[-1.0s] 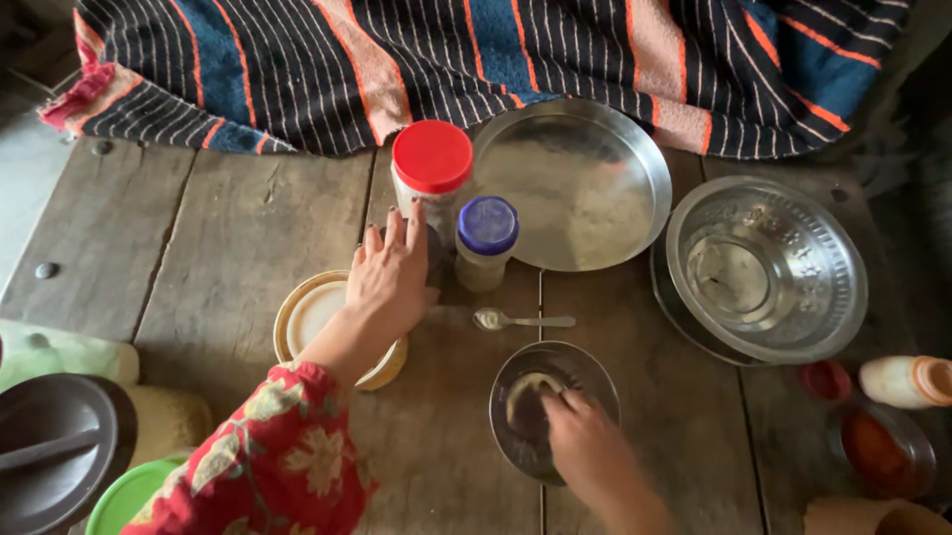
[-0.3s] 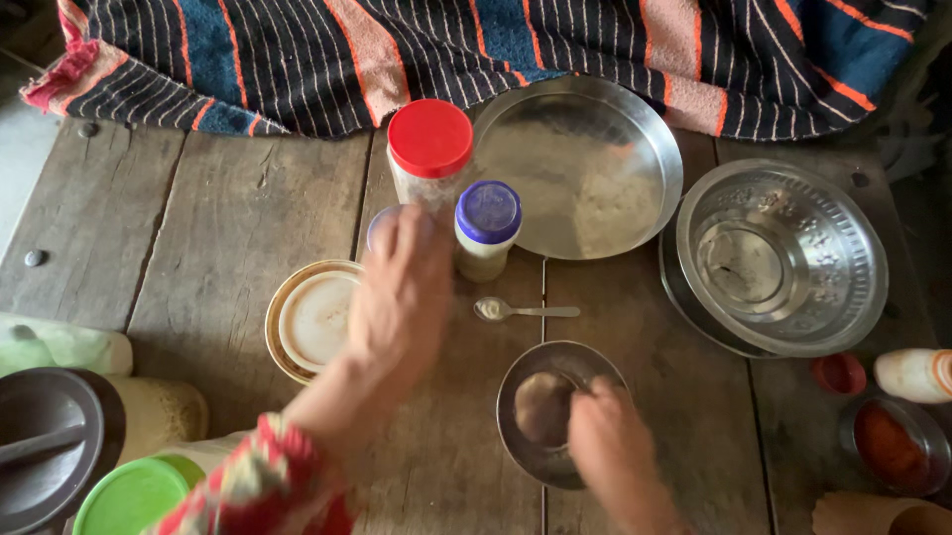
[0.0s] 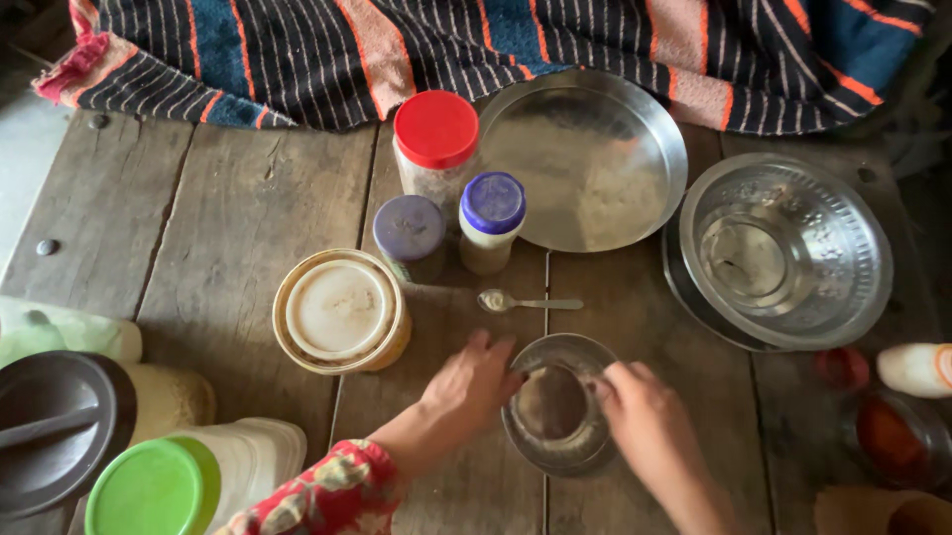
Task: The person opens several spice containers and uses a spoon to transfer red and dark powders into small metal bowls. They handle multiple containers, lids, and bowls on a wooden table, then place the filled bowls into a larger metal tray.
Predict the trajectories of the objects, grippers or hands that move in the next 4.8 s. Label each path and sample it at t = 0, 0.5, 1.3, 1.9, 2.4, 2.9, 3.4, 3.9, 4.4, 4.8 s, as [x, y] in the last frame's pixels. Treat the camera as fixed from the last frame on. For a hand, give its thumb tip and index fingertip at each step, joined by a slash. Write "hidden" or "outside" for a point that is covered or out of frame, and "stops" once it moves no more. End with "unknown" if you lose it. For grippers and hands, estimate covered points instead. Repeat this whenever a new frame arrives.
small steel bowl: [564, 404] [570, 398] [570, 399] [562, 398] [559, 392] [555, 381] [561, 404] stops
green patterned turmeric jar: [416, 254] [416, 254] [416, 254] [416, 254] [416, 254] [416, 254] [415, 244] [446, 298] [553, 457] [563, 416]
grey-purple jar lid: [409, 227] [409, 227] [409, 227] [409, 227] [409, 227] [409, 227] [410, 220] [458, 282] [535, 445] [559, 399]
left hand: [517, 378]/[512, 341] [504, 396]/[520, 338] [492, 397]/[507, 381] [505, 383]/[506, 330] [500, 378]/[500, 326] [488, 339]/[476, 302] [436, 272]/[382, 193] [459, 333]/[461, 227] [535, 516]/[596, 443] [595, 438]/[599, 373]
right hand: [610, 394]/[611, 383] [536, 441]/[528, 425] [552, 411]/[568, 373] [577, 350]/[563, 346] [553, 386]/[557, 381] [565, 377]/[566, 375] [557, 411]/[549, 380] [531, 435]/[573, 315] [521, 509]/[615, 340] [522, 456]/[644, 335]

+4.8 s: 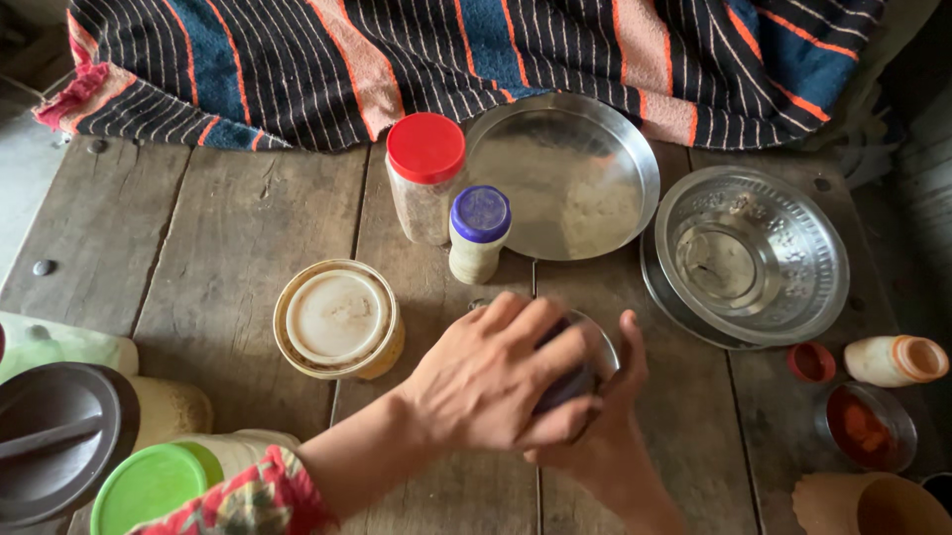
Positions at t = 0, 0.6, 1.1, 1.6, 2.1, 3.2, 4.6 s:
green patterned turmeric jar: [558, 395] [588, 388] [570, 393] [554, 395] [501, 389] [513, 360] [527, 327]
grey-purple jar lid: [553, 372] [456, 346] [441, 351] [440, 354] hidden hidden hidden
small metal spoon: [482, 305] [482, 305] [482, 305] [482, 305] [482, 305] [555, 368] [608, 381]
left hand: [587, 413]/[590, 354] [416, 320]/[455, 333] [415, 330]/[418, 335] [523, 456]/[503, 336] [490, 432]/[497, 334] [486, 395]/[533, 312] [507, 324]/[546, 289]
right hand: [520, 442]/[632, 325] [542, 431]/[633, 354] [528, 433]/[577, 361] [513, 451]/[595, 365] [560, 433]/[561, 417] [551, 369]/[553, 348] [657, 398]/[637, 394]

